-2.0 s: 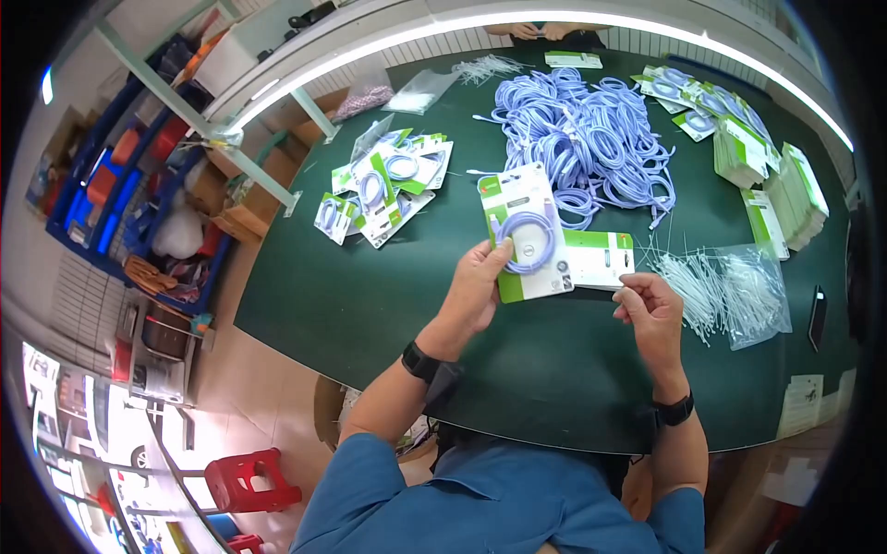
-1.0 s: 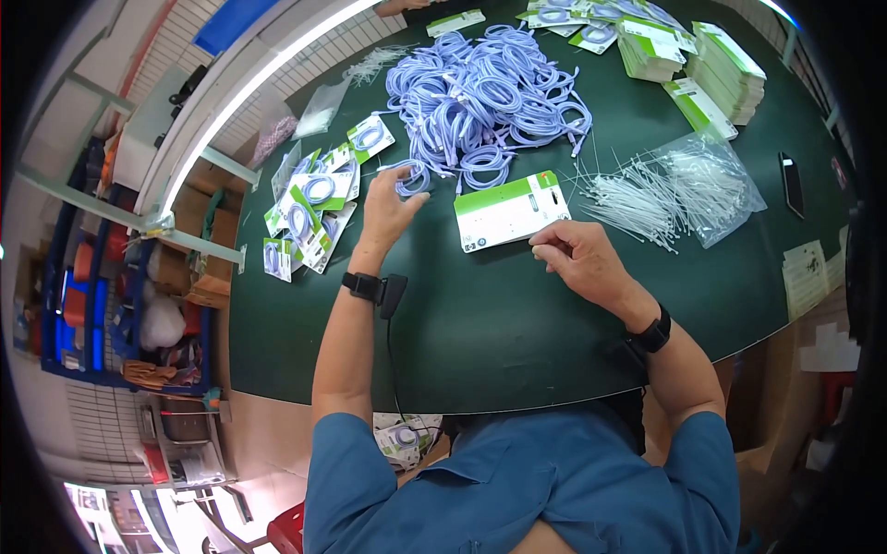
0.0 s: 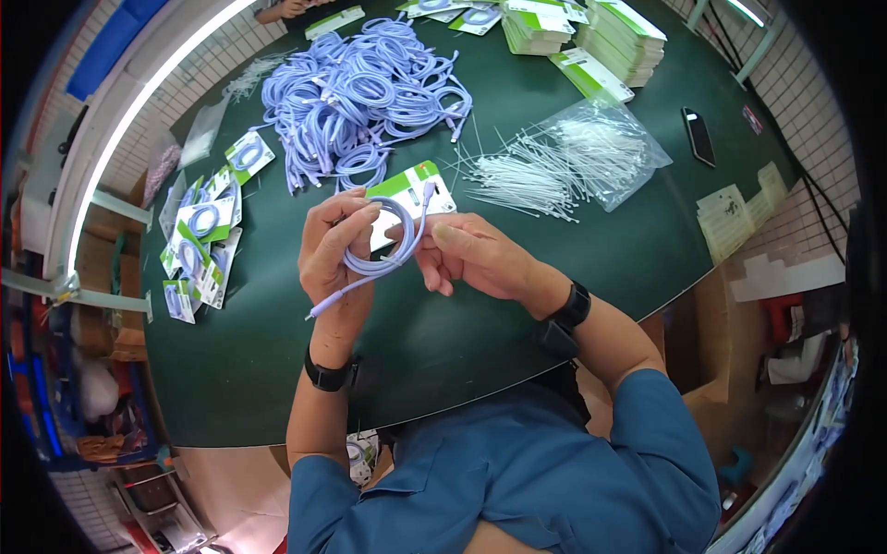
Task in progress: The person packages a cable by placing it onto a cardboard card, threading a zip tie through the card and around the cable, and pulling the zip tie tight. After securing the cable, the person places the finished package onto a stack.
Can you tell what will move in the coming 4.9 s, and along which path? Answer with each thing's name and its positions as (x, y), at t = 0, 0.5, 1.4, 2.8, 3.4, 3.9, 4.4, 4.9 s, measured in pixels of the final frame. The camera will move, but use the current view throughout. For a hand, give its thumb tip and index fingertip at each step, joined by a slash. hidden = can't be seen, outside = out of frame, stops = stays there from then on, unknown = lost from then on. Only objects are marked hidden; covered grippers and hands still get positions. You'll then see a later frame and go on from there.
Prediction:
coiled purple cable: (381, 237) (406, 257) (392, 187) (417, 247) (425, 276) (413, 265) (421, 211) (417, 222)
left hand: (374, 221)/(374, 207) (411, 240)/(389, 217) (420, 226)/(416, 193) (371, 230)/(399, 211) (416, 273)/(417, 253) (413, 263)/(390, 219) (471, 268)/(448, 201) (441, 264)/(445, 248)
right hand: (427, 234)/(399, 247) (439, 235)/(411, 231) (440, 226)/(414, 208) (435, 218)/(416, 241) (425, 273)/(442, 272) (420, 265)/(435, 263) (440, 213)/(439, 236) (440, 227)/(425, 195)

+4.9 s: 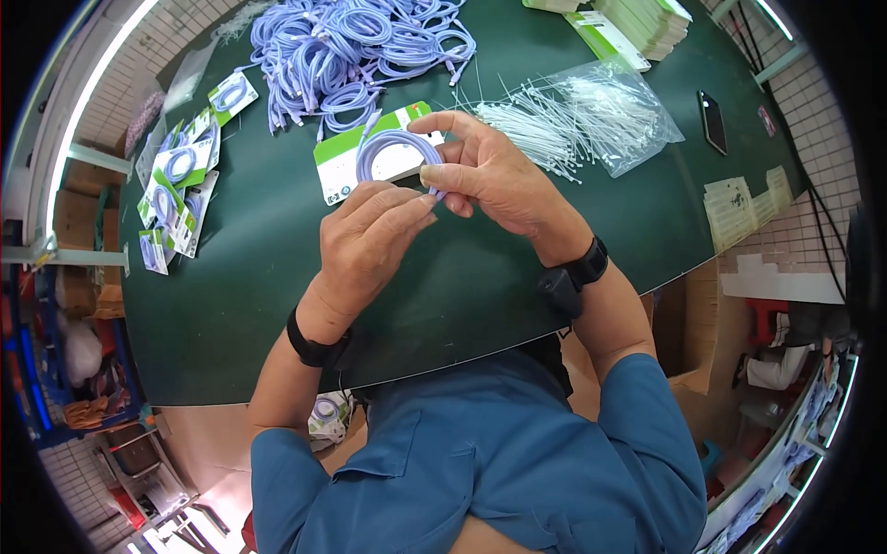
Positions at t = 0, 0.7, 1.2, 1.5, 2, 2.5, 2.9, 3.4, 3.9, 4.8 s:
coiled purple cable: (399, 166) (366, 157) (378, 167) (397, 200) (412, 171) (463, 113) (466, 114) (400, 171) (407, 154) (386, 196)
green and white cardboard card: (374, 151) (374, 151) (374, 151) (374, 151) (374, 151) (398, 145) (386, 138) (405, 222) (368, 230) (380, 210)
left hand: (423, 214)/(428, 195) (388, 233)/(398, 216) (388, 236)/(396, 218) (393, 263)/(401, 251) (401, 229)/(411, 220) (390, 187)/(375, 123) (371, 170)/(366, 127) (388, 242)/(387, 234) (409, 277)/(401, 255) (385, 239)/(392, 215)
right hand: (425, 171)/(411, 137) (402, 204)/(373, 172) (410, 213)/(385, 183) (430, 257)/(409, 220) (437, 220)/(430, 200) (467, 156)/(467, 143) (472, 154)/(468, 143) (418, 209)/(412, 193) (409, 197)/(412, 184) (410, 235)/(404, 223)

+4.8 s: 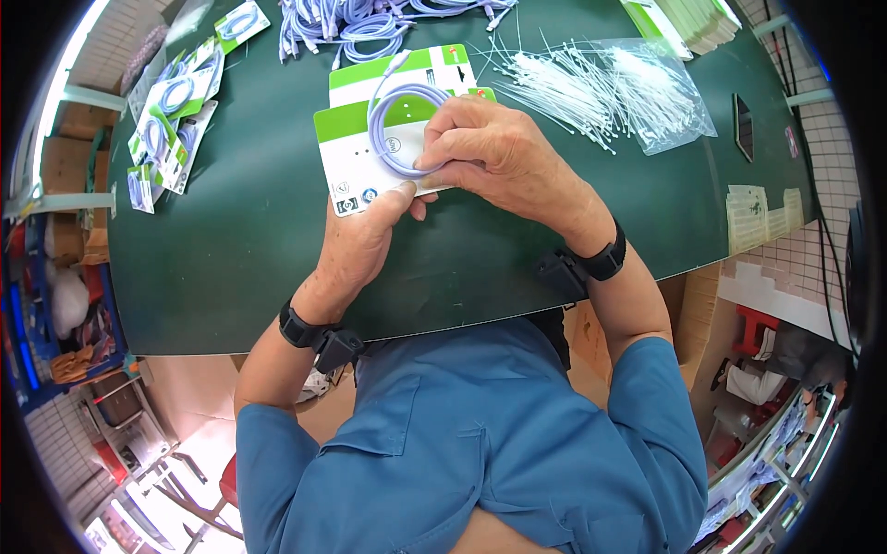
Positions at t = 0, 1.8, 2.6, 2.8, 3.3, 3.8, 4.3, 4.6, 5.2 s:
coiled purple cable: (412, 130) (366, 127) (365, 137) (400, 180) (513, 278) (553, 344) (555, 345) (554, 342) (455, 218)
green and white cardboard card: (402, 145) (385, 134) (381, 141) (409, 171) (479, 249) (485, 284) (483, 290) (481, 287) (450, 183)
white zip tie: hidden hidden (533, 95) (527, 79) (501, 87) (505, 181) (483, 215) (471, 226) (439, 157)
left hand: (405, 178)/(414, 153) (355, 130)/(341, 112) (359, 137)/(347, 115) (384, 177)/(378, 148) (446, 250)/(472, 227) (455, 279)/(482, 265) (459, 287)/(481, 271) (460, 281)/(480, 264) (448, 220)/(449, 189)
right hand: (433, 178)/(429, 162) (532, 105)/(536, 96) (526, 84)/(530, 89) (533, 69)/(524, 68) (509, 105)/(495, 89) (493, 198)/(496, 180) (478, 231)/(480, 210) (473, 238)/(471, 222) (520, 108)/(521, 82)

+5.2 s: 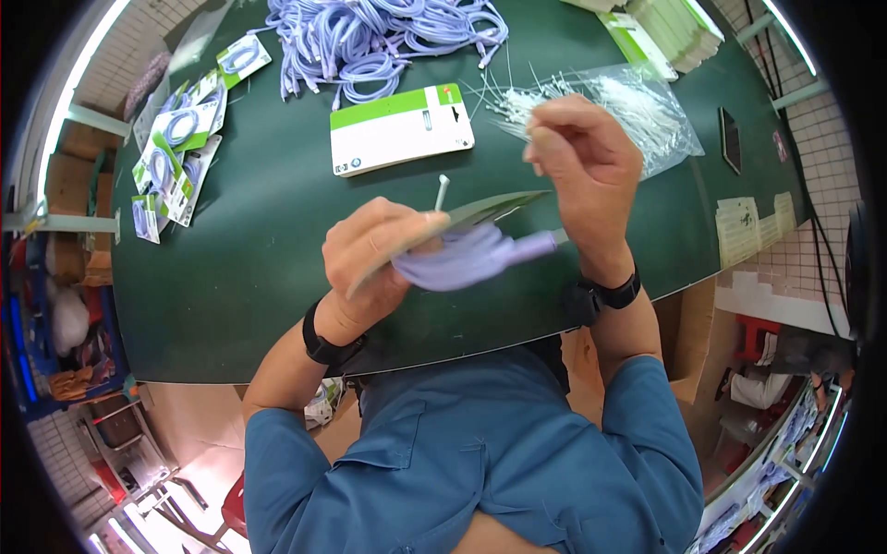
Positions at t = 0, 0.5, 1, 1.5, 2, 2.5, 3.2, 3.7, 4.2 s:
coiled purple cable: (455, 258) (387, 86) (412, 87) (430, 90) (430, 88) (433, 90) (430, 86) (422, 88) (418, 87)
green and white cardboard card: (450, 226) (414, 88) (423, 85) (432, 96) (430, 91) (430, 87) stops
white zip tie: (439, 201) (414, 168) (420, 144) (421, 148) (422, 152) (422, 156) (437, 176) (428, 180) (424, 190)
left hand: (448, 259)/(450, 231) (377, 93)/(369, 80) (403, 97)/(394, 88) (413, 106)/(406, 93) (413, 111)/(405, 87) (420, 104)/(388, 62) (416, 116)/(387, 80) (409, 109)/(402, 81) (410, 108)/(402, 82)
right hand: (514, 152)/(514, 128) (451, 182)/(435, 178) (441, 149)/(429, 140) (446, 145)/(440, 138) (449, 156)/(443, 149) (434, 164)/(438, 156) (436, 167)/(439, 158) (425, 189)/(430, 180) (419, 207)/(427, 198)

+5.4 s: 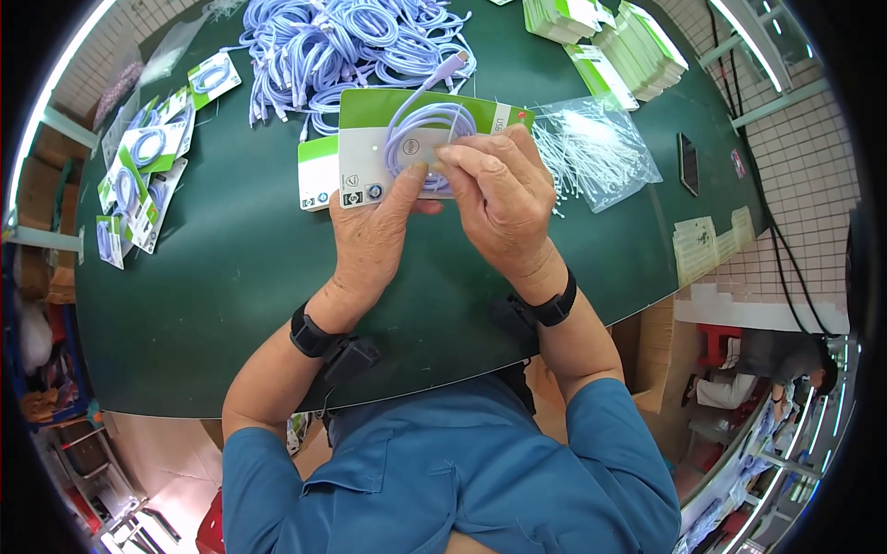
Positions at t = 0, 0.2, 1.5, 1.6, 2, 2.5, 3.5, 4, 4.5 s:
coiled purple cable: (430, 145) (429, 146) (430, 144) (431, 144) (434, 132) (438, 150) (435, 158) (453, 182) (445, 180)
green and white cardboard card: (430, 145) (428, 142) (428, 139) (428, 139) (432, 130) (434, 149) (445, 154) (458, 179) (455, 177)
white zip tie: (437, 166) (438, 159) (436, 210) (436, 210) (436, 196) (431, 203) (433, 208) (440, 230) (435, 202)
left hand: (415, 165)/(413, 145) (412, 164)/(413, 146) (411, 165)/(407, 144) (411, 166)/(409, 146) (418, 160)/(417, 144) (417, 174)/(422, 167) (420, 175)/(401, 123) (434, 196)/(420, 142) (433, 187)/(417, 129)
right hand: (447, 159)/(451, 151) (446, 165)/(441, 151) (451, 193)/(445, 193) (450, 194)/(444, 194) (453, 179)/(447, 178) (442, 196)/(437, 192) (512, 147)/(480, 129) (490, 180)/(459, 156) (461, 166)/(452, 152)

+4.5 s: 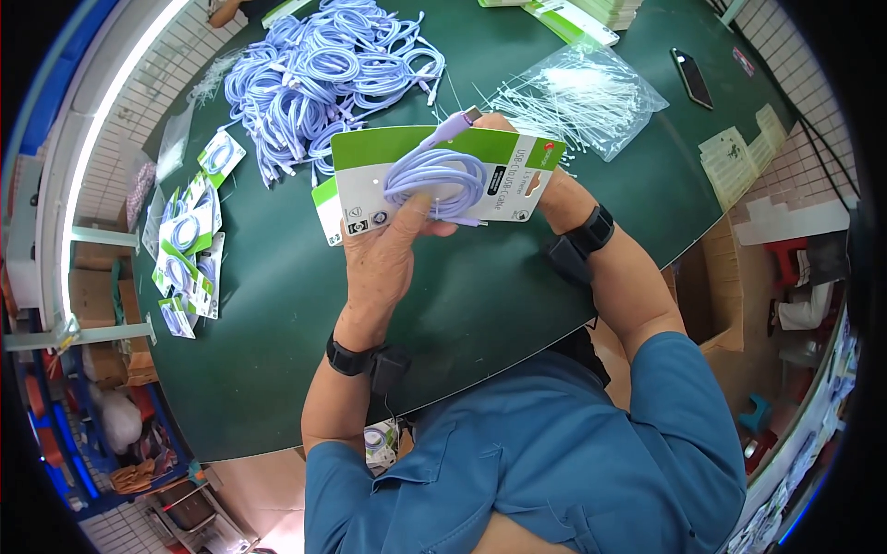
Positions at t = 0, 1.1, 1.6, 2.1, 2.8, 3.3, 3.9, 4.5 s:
coiled purple cable: (435, 183) (360, 195) (364, 182) (356, 182) (362, 178) (301, 206) (390, 197) (405, 204)
green and white cardboard card: (443, 177) (377, 176) (391, 169) (379, 177) (390, 170) (320, 195) (394, 195) (403, 202)
left hand: (424, 194)/(395, 146) (378, 180)/(371, 160) (382, 184)/(378, 183) (353, 183)/(352, 171) (390, 188)/(386, 187) (337, 227)/(320, 204) (389, 213)/(378, 196) (374, 245)/(340, 213)
right hand: (449, 164)/(440, 153) (414, 155)/(423, 157) (403, 153)/(410, 152) (386, 155)/(391, 150) (426, 151)/(431, 152) (425, 139)/(421, 135) (425, 175)/(420, 141) (438, 172)/(432, 156)

